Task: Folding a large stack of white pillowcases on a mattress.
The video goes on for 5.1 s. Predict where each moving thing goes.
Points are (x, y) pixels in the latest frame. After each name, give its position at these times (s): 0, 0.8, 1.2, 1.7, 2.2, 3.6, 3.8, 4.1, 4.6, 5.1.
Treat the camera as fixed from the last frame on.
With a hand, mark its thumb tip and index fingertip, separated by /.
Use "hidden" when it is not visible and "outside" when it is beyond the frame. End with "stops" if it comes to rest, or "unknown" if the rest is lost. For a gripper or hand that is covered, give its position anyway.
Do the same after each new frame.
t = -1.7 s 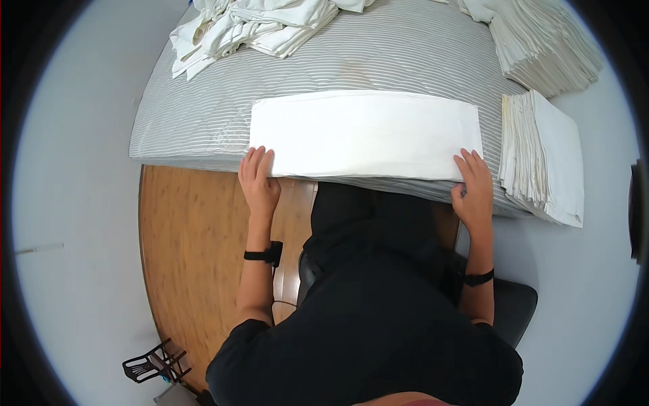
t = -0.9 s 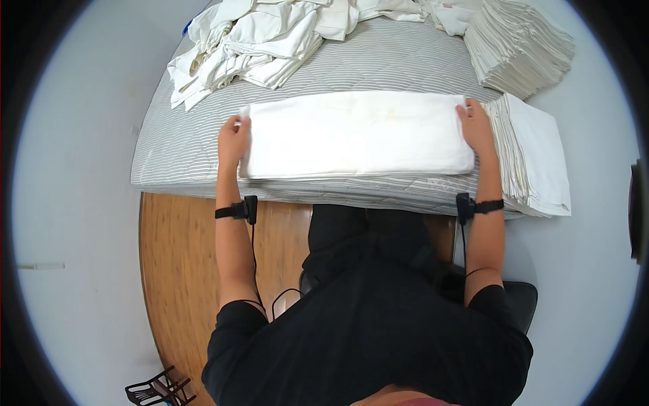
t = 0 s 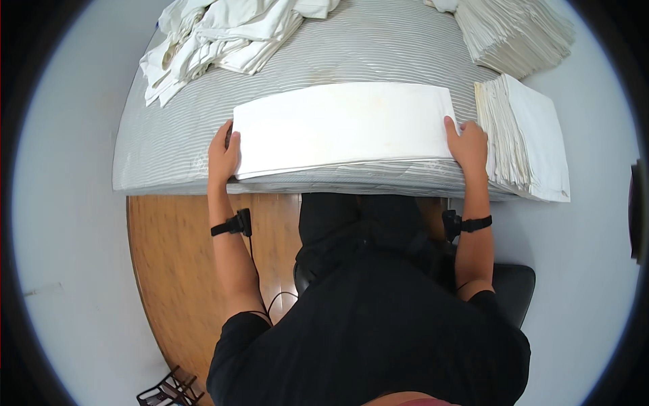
white pillowcase: (345, 124) (291, 116) (295, 118) (286, 123) (443, 137) (548, 141) stops
left hand: (235, 133)/(232, 122) (238, 128)/(247, 126) (244, 130)/(241, 126) (240, 110)/(244, 108) (410, 67)/(407, 65) (460, 66)/(455, 62) (373, 48)/(376, 48) (291, 46)/(301, 46) (286, 46)/(296, 45) (279, 50)/(289, 48)
right hand: (449, 121)/(465, 128) (244, 122)/(256, 112) (276, 154)/(282, 148) (358, 116)/(354, 121) (482, 109)/(445, 80) (554, 212)/(555, 203) (521, 166)/(518, 159) (434, 303)/(433, 277) (350, 18)/(357, 23) outside

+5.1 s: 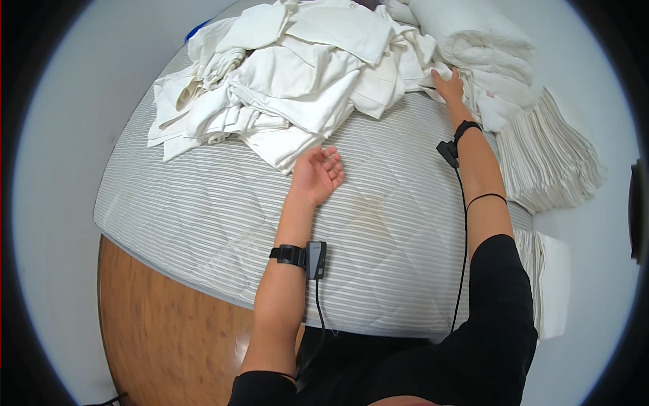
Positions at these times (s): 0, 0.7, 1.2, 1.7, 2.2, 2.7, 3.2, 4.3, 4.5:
white pillowcase: (420, 65) (413, 143) (381, 203) (391, 214) (402, 218) (396, 199) (336, 174) (379, 180) (380, 182)
left hand: (320, 148)/(332, 150) (327, 146)/(339, 154) (383, 190)/(375, 193) (372, 173)/(372, 174) (397, 216)/(388, 223) (333, 149)/(342, 149) (253, 134)/(264, 126) (231, 136)/(242, 127) (312, 185)/(281, 154)
right hand: (433, 73)/(449, 71) (406, 181)/(410, 173) (419, 192)/(414, 185) (419, 200)/(414, 194) (405, 236)/(406, 214) (449, 189)/(452, 194) (481, 177)/(472, 183) (487, 171)/(482, 168) (451, 188)/(451, 195)

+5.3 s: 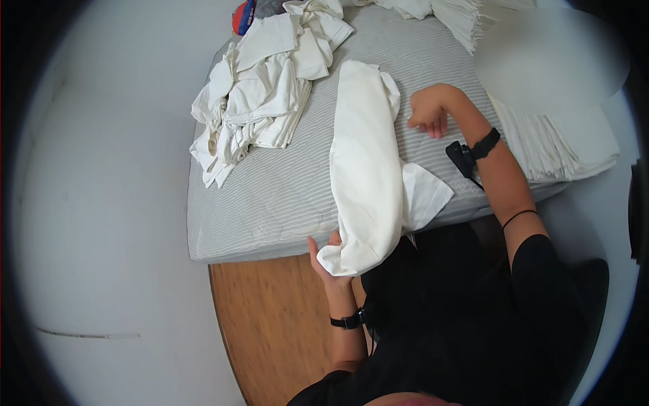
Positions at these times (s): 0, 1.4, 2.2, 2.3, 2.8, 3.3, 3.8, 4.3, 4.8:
white pillowcase: (367, 171) (390, 180) (380, 163) (379, 163) (381, 160) (383, 160) (375, 161) (387, 171) (400, 208)
left hand: (324, 238)/(341, 234) (303, 114)/(316, 110) (264, 114)/(269, 114) (260, 114)/(265, 114) (257, 104)/(260, 102) (272, 116)/(261, 109) (285, 169)/(291, 171) (285, 237)/(295, 237) (318, 294)/(324, 281)
right hand: (402, 123)/(424, 128) (368, 77)/(365, 86) (399, 56)/(403, 59) (396, 56)/(402, 57) (408, 45)/(406, 44) (413, 50)/(416, 45) (434, 85)/(447, 98) (508, 182)/(511, 186) (527, 270)/(528, 270)

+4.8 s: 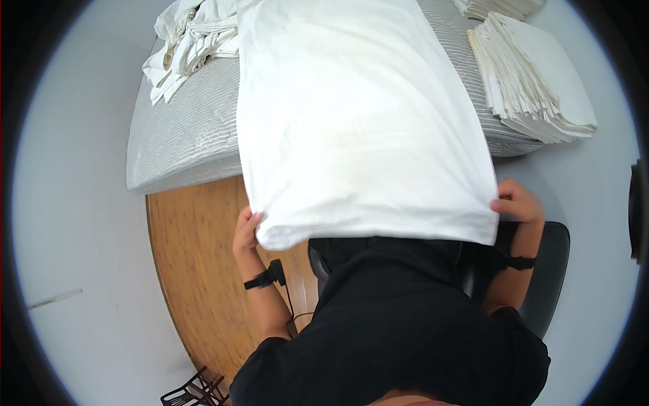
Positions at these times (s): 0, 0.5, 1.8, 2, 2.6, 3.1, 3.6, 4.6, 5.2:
white pillowcase: (360, 127) (356, 86) (366, 132) (356, 119) (350, 113) (352, 106) (350, 103) (345, 73) outside
left hand: (260, 215)/(267, 203) (195, 157)/(205, 130) (274, 220)/(274, 225) (255, 174)/(240, 158) (214, 167)/(214, 164) (244, 74)/(243, 75) (243, 72)/(246, 73) (160, 96)/(165, 89) (102, 41)/(104, 32)
right hand: (493, 209)/(492, 211) (537, 106)/(512, 81) (483, 211)/(486, 209) (472, 144)/(473, 129) (508, 103)/(506, 94) (436, 37)/(441, 34) (434, 35)/(438, 38) (522, 18)/(518, 16) unknown

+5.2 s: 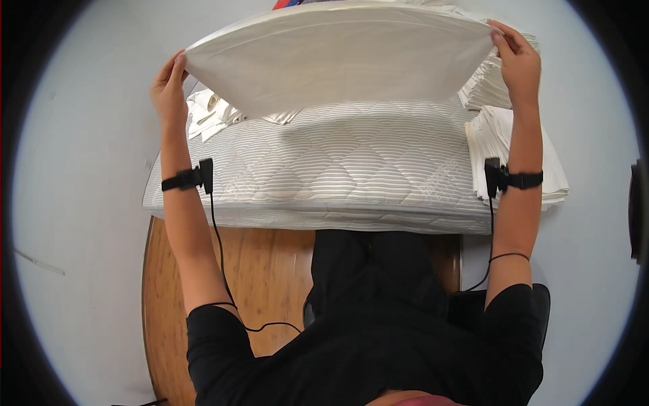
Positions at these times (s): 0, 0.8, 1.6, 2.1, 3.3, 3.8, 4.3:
white pillowcase: (345, 59) (347, 186) (350, 179) (344, 178) (356, 166) stops
left hand: (180, 61)/(182, 54) (230, 188)/(232, 187) (318, 176)/(317, 160) (249, 191)/(248, 195) (266, 208)/(272, 180) (346, 195)/(355, 173) (262, 198)/(275, 178)
right hand: (491, 35)/(488, 26) (469, 153)/(466, 142) (363, 172)/(369, 152) (435, 161)/(448, 161) (451, 199)/(441, 177) (383, 192)/(378, 175) (456, 194)/(445, 174)

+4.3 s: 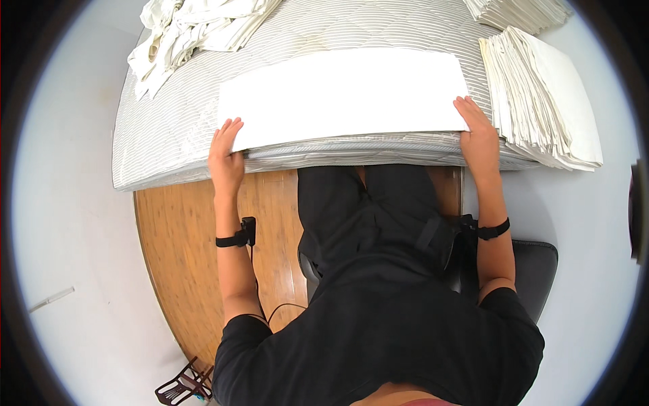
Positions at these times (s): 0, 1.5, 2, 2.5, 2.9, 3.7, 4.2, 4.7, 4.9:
white pillowcase: (345, 95) (336, 93) (298, 106) (266, 110) (275, 111) (349, 46) (546, 91) (561, 103) (565, 107)
left hand: (229, 151)/(240, 124) (210, 116)/(216, 105) (223, 117)/(221, 120) (220, 119)/(223, 115) (229, 121)/(229, 127) (321, 7)/(335, 3) outside/(441, 1) (526, 37)/(521, 34) (535, 38)/(529, 34)
right hand: (473, 130)/(461, 103) (461, 72)/(469, 77) (420, 42)/(421, 23) (232, 164)/(214, 140) (314, 107)/(313, 70) (388, 37)/(323, 36) (591, 168)/(565, 113) (584, 138)/(576, 120) (585, 143)/(580, 124)

